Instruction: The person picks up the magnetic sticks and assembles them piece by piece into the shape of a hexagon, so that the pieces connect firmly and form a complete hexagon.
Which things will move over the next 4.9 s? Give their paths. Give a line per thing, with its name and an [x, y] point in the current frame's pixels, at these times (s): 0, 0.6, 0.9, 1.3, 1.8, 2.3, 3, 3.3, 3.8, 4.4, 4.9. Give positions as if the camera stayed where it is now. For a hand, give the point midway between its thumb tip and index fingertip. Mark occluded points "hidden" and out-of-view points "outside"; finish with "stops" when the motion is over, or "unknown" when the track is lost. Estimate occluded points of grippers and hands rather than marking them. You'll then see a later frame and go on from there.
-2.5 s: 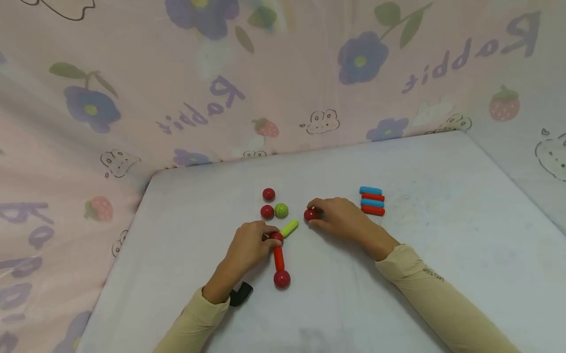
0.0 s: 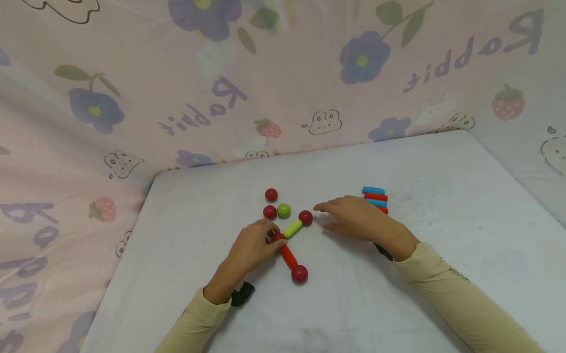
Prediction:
magnetic stick and ball assembly: [287, 254] [290, 256] [289, 256] [289, 256] [289, 257] [290, 258] [290, 258] [290, 258] [291, 258] [292, 258] [297, 261]
red magnetic stick: [382, 211] [374, 210] [375, 211] [374, 212] [374, 214] [374, 214] [373, 212] [366, 210] [345, 215] [319, 218] [318, 219]
left hand: [284, 242] [285, 248] [284, 248] [284, 248] [284, 248] [283, 249] [283, 250] [283, 249] [284, 250] [284, 249] [289, 256]
right hand: [324, 220] [376, 213] [376, 215] [375, 216] [376, 218] [376, 217] [376, 215] [370, 216] [348, 219] [320, 222] [319, 222]

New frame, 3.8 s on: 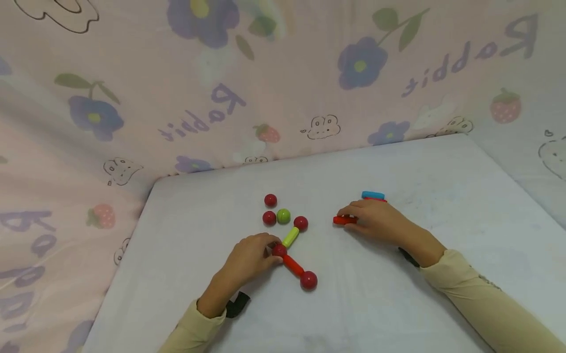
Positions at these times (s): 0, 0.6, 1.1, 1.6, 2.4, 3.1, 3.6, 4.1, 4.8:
magnetic stick and ball assembly: [291, 264] [292, 263] [297, 267] [303, 274] [290, 277] stops
red magnetic ball: [301, 224] [301, 223] [301, 226] [295, 234] [287, 245] stops
red magnetic stick: [345, 220] [319, 223] [317, 223] [310, 231] [302, 237] stops
left hand: [284, 255] [284, 255] [289, 262] [300, 262] [291, 246] [290, 248] stops
right hand: [347, 224] [320, 227] [319, 227] [313, 234] [310, 240] [311, 237] [309, 211] [288, 199] [275, 201]

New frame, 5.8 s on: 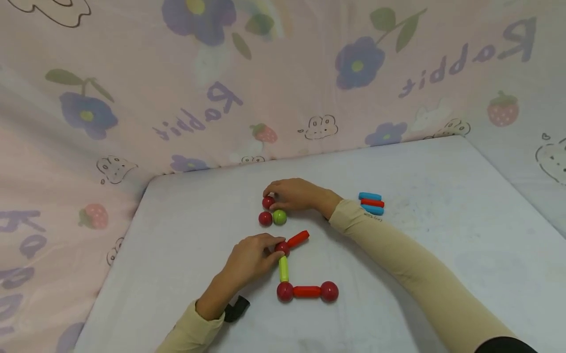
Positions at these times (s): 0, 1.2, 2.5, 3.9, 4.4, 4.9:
red magnetic ball: [268, 202] [311, 207] [322, 217] [313, 229] stops
right hand: [269, 205] [315, 212] [324, 222] [314, 230] stops

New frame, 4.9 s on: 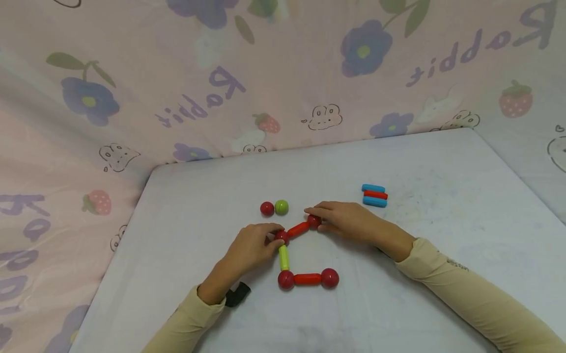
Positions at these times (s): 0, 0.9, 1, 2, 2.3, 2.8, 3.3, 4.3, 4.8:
magnetic stick and ball assembly: [284, 260] [293, 268] [295, 271] [296, 272] [296, 272] [293, 273] stops
red magnetic ball: [282, 237] [279, 254] [279, 256] [280, 259] [280, 259] [277, 260] stops
red magnetic stick: [298, 229] [286, 235] [287, 238] [287, 241] stops
red magnetic ball: [313, 221] [293, 219] [293, 221] [292, 223] stops
blue magnetic stick: [375, 202] [372, 201] [373, 200] [369, 206] [369, 206] [370, 206] [369, 206] [338, 217] [310, 222]
left hand: [286, 240] [284, 251] [284, 251] [292, 242] [293, 243] [290, 235] stops
right hand: [316, 224] [371, 203] [377, 201] [373, 208] [373, 207] [374, 207] [374, 208] [341, 221] [312, 226]

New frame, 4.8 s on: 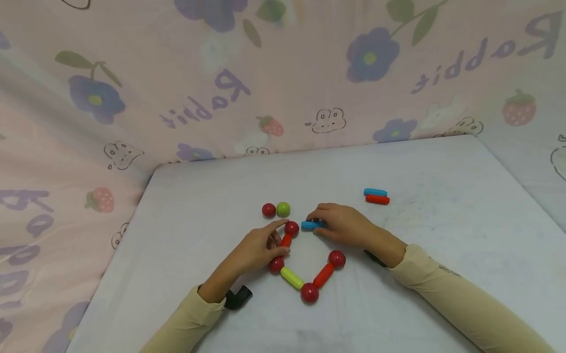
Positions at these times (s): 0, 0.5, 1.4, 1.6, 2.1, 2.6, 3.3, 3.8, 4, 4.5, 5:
red magnetic ball: [276, 264] [276, 264] [273, 278] stops
red magnetic stick: [285, 243] [284, 243] [274, 258] stops
red magnetic ball: [292, 228] [289, 228] [273, 237] stops
blue magnetic stick: [312, 226] [306, 224] [288, 228] stops
red magnetic ball: [269, 210] [269, 210] [269, 210] [269, 210] [269, 210] [270, 207] [271, 199] [309, 195] [320, 193] [319, 208] [315, 216]
left hand: [291, 239] [290, 237] [278, 239] stops
right hand: [314, 230] [308, 228] [301, 220] [300, 215] [274, 207] [268, 211] [270, 203] [308, 199] [319, 200] [318, 214] [314, 222]

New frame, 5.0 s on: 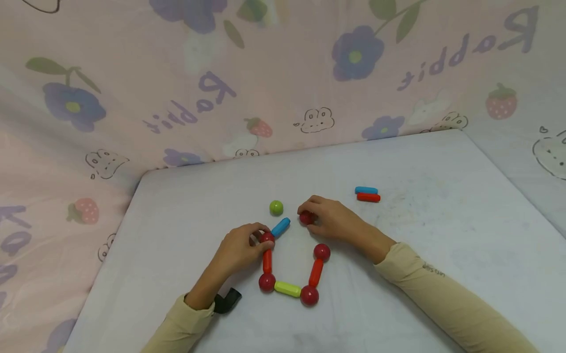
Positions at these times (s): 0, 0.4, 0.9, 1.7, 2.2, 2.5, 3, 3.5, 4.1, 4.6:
magnetic stick and ball assembly: [287, 289] [288, 290] [287, 290] [289, 291] [288, 290] [301, 278] [315, 279] [320, 282] stops
red magnetic ball: [267, 282] [267, 282] [267, 282] [267, 282] [267, 282] [280, 280] [294, 287] [301, 292] stops
red magnetic stick: [267, 262] [267, 262] [267, 262] [267, 262] [267, 262] [273, 259] [282, 268] [285, 275] stops
red magnetic ball: [267, 239] [267, 240] [267, 241] [268, 243] [267, 242] [266, 240] [270, 253] [271, 261] [272, 264] [270, 266]
blue magnetic stick: [280, 227] [281, 229] [282, 231] [283, 232] [282, 230] [280, 228] [280, 235] [280, 240] [278, 242] [276, 243]
red magnetic ball: [306, 217] [306, 217] [303, 219] [297, 219] [296, 219] [292, 216] [288, 220] [286, 225] [283, 227] [280, 229]
red magnetic stick: [369, 197] [369, 197] [369, 197] [369, 197] [369, 197] [369, 197] [369, 197] [366, 203] [365, 204] [359, 206]
right hand: [306, 223] [306, 223] [303, 222] [299, 222] [311, 247] [326, 234] [367, 200] [368, 208] [367, 208] [360, 210]

